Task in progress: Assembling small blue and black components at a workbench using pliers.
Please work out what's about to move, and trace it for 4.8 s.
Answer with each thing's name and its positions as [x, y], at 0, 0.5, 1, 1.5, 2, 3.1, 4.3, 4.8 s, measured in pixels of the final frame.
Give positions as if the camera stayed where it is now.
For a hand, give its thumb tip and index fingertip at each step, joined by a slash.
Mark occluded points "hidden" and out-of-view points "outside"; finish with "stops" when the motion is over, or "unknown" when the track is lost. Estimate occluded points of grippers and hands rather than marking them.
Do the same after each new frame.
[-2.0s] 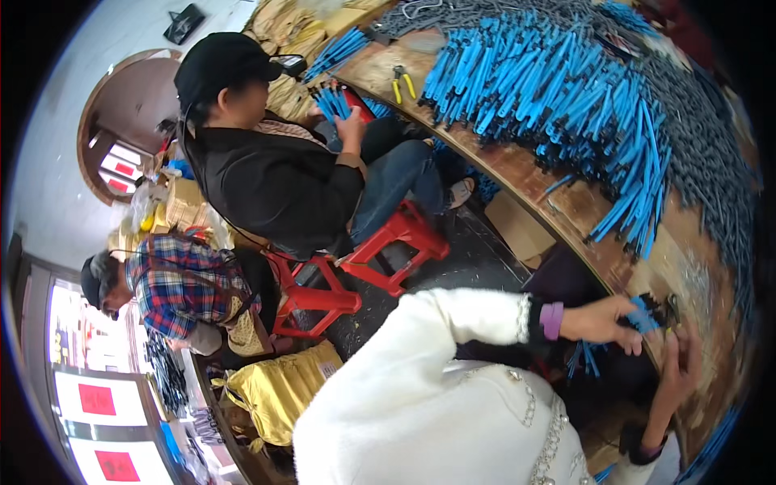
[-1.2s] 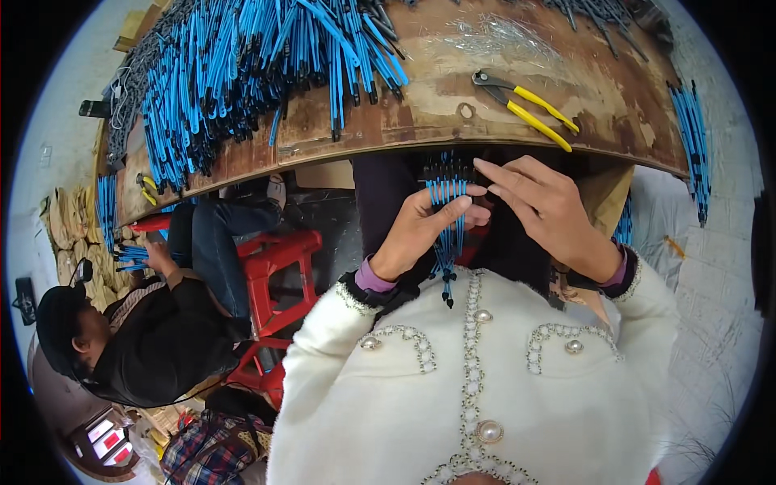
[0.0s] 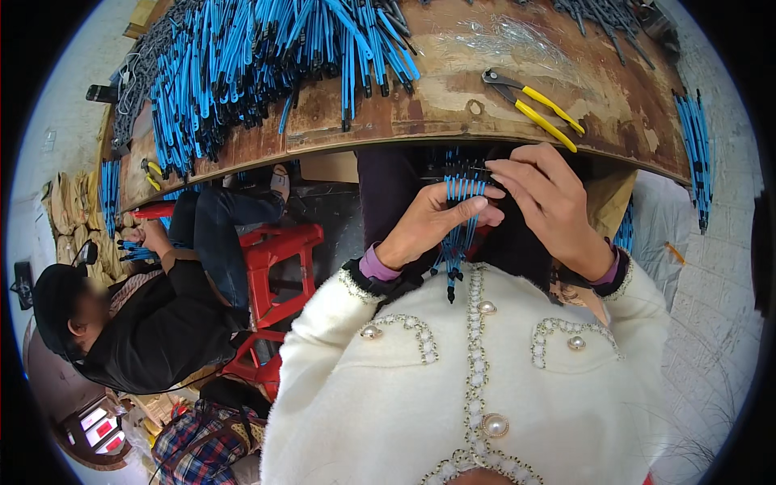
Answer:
bundle of blue and black ribs: [462, 202] [461, 203] [463, 204] [466, 202] [465, 199] [469, 174] [444, 139] [444, 137]
thin metal wire: [458, 177] [461, 180] [460, 181] hidden hidden [487, 152] [444, 140] [444, 137]
thin metal wire: hidden hidden hidden hidden hidden hidden [495, 103] [470, 94]
left hand: [484, 202]/[499, 195] [482, 204]/[498, 196] [484, 205]/[498, 198] [487, 203]/[502, 197] [489, 198]/[501, 189] [492, 173]/[501, 161] [470, 151]/[481, 142] [469, 147]/[480, 138]
right hand: [509, 181]/[498, 158] [516, 186]/[494, 165] [520, 187]/[488, 163] [498, 199]/[478, 161] [503, 172]/[477, 150] [585, 80]/[576, 70] [534, 115]/[523, 98] [530, 130]/[490, 86]

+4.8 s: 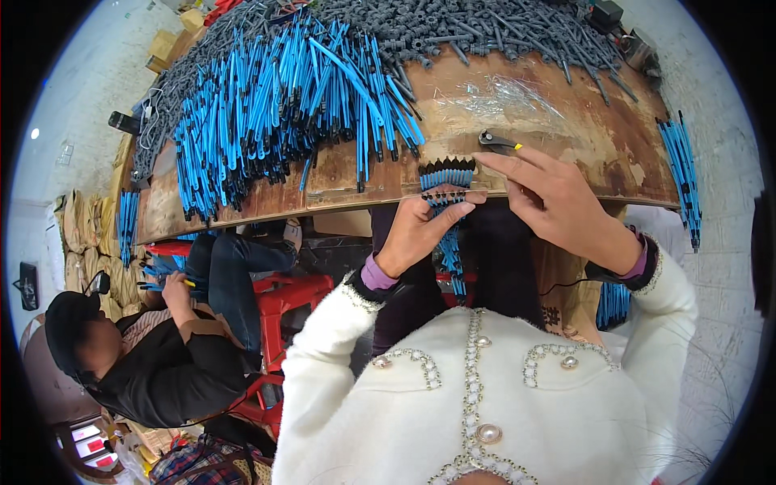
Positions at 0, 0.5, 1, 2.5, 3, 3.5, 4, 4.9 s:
bundle of blue and black ribs: [446, 198] [448, 199] [454, 200] [465, 203] [468, 204] [468, 205] [464, 197] [476, 201]
thin metal wire: [446, 198] [448, 199] [452, 199] [463, 202] [458, 202] [464, 205] [458, 194] [476, 201]
left hand: [468, 206]/[478, 197] [467, 207]/[477, 200] [475, 210]/[484, 203] [489, 211]/[499, 203] [491, 214]/[500, 208] [490, 214]/[501, 209] [485, 207]/[496, 198] [498, 212]/[508, 204]
right hand: [518, 188]/[483, 154] [524, 179]/[485, 152] [513, 182]/[489, 160] [528, 186]/[503, 160] [527, 176]/[505, 161] [528, 179]/[496, 158] [541, 177]/[521, 139] [541, 180]/[527, 152]

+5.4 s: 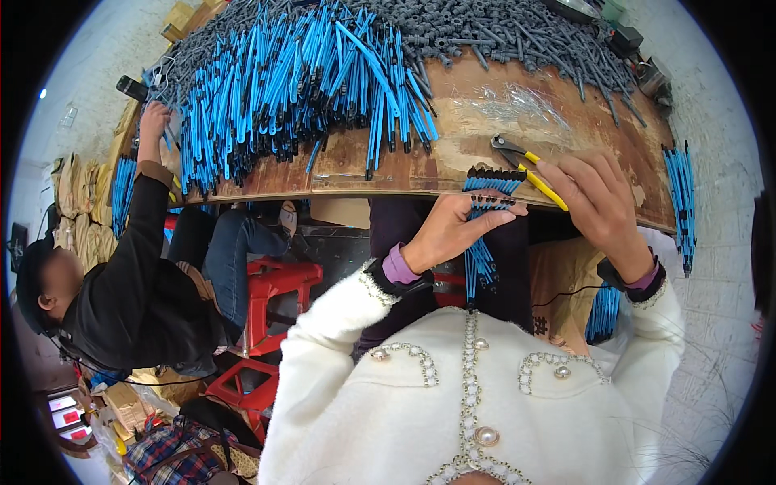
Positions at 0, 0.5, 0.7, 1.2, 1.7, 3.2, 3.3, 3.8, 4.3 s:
bundle of blue and black ribs: [487, 201] [489, 200] [490, 200] [492, 201] [513, 225] [482, 194] [486, 202] [479, 192] [550, 195]
yellow-handled pliers: [529, 166] [529, 166] [529, 166] [529, 166] [557, 149] [566, 146] stops
left hand: [510, 216]/[520, 209] [509, 214]/[520, 206] [511, 215]/[519, 207] [514, 216]/[524, 206] [533, 249]/[547, 232] [507, 134]/[508, 112] [507, 139]/[506, 117] [494, 151]/[492, 130] [560, 220]/[581, 192]
right hand: [562, 192]/[551, 163] [559, 185]/[549, 160] [575, 181]/[558, 158] [559, 182]/[547, 159] [574, 168]/[567, 136] [519, 220]/[463, 244] [521, 231]/[467, 251] [526, 239]/[471, 244] [558, 222]/[533, 213]

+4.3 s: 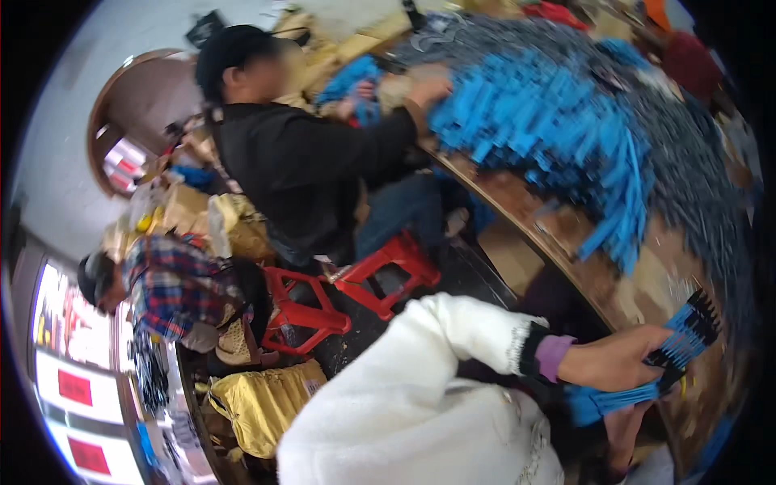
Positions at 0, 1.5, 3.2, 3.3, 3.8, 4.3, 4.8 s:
bundle of blue and black ribs: [655, 366] [627, 336] [610, 336] [609, 336] [595, 341] stops
thin metal wire: hidden hidden [600, 344] [600, 345] [600, 360] [596, 361] [593, 366]
thin metal wire: hidden hidden [620, 334] [614, 332] [613, 352] [610, 354] [607, 359]
left hand: [664, 381]/[686, 371] [627, 359]/[636, 355] [604, 348]/[629, 328] [605, 346]/[630, 326] [599, 345]/[622, 330] [596, 341]/[620, 330] [590, 331]/[620, 330]
right hand: [634, 393]/[627, 373] [638, 366]/[644, 349] [602, 352]/[610, 332] [600, 352]/[609, 331] [694, 303]/[697, 299] [682, 300]/[685, 296] [645, 327]/[648, 303]

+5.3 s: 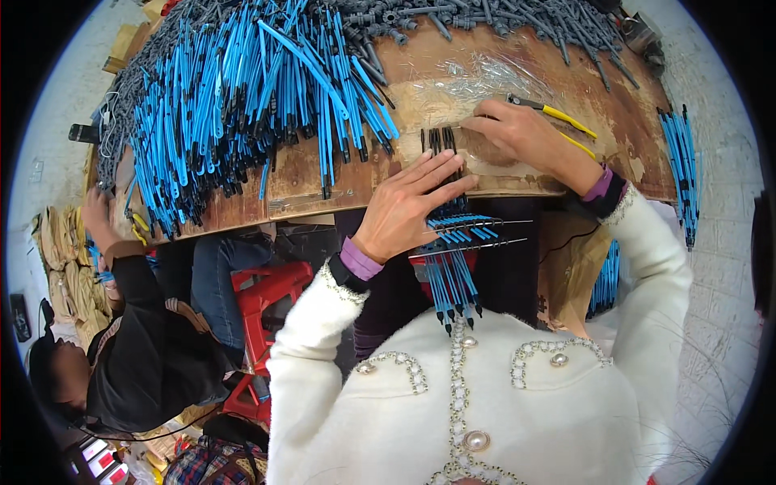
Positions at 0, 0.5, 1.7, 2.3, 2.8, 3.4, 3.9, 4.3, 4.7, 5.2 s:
bundle of blue and black ribs: [451, 233] [449, 232] [452, 232] [451, 233] [482, 234] [474, 237] [476, 238] [482, 230] [469, 227] [457, 224]
gray plastic tube fitting: hidden hidden hidden hidden hidden hidden [385, 4] [446, 44] [409, 167] [388, 169]
thin metal wire: [473, 247] [474, 242] [478, 243] [471, 224] hidden hidden hidden hidden hidden hidden
left hand: [454, 223]/[475, 177] [449, 222]/[480, 175] [439, 217]/[485, 177] [446, 222]/[477, 188] [484, 255]/[487, 229] [423, 236]/[429, 218] [407, 22]/[407, 17] [459, 54]/[451, 37] [398, 162]/[406, 136] [395, 166]/[396, 145]
right hand: [489, 137]/[469, 119] [471, 138]/[457, 122] [489, 144]/[469, 124] [448, 243]/[427, 216] [469, 264]/[450, 225] [461, 238]/[437, 208] [460, 235]/[443, 212] [476, 229]/[454, 204] [470, 233]/[440, 200] [446, 219]/[428, 197]

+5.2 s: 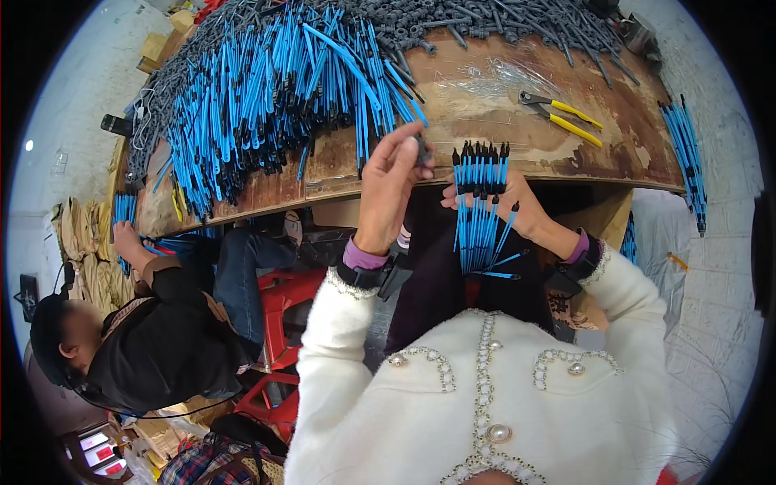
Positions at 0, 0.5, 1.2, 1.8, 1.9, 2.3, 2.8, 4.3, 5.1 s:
gray plastic tube fitting: [420, 149] [420, 158] [429, 138] [435, 137] [436, 137] [433, 137] [438, 140] [455, 142] [448, 142]
left hand: [426, 146]/[426, 130] [431, 153]/[434, 150] [419, 142]/[424, 118] [426, 146]/[426, 119] [425, 144]/[426, 119] [426, 144]/[426, 119] [428, 146]/[428, 120] [440, 157]/[441, 129] [458, 159]/[444, 130]

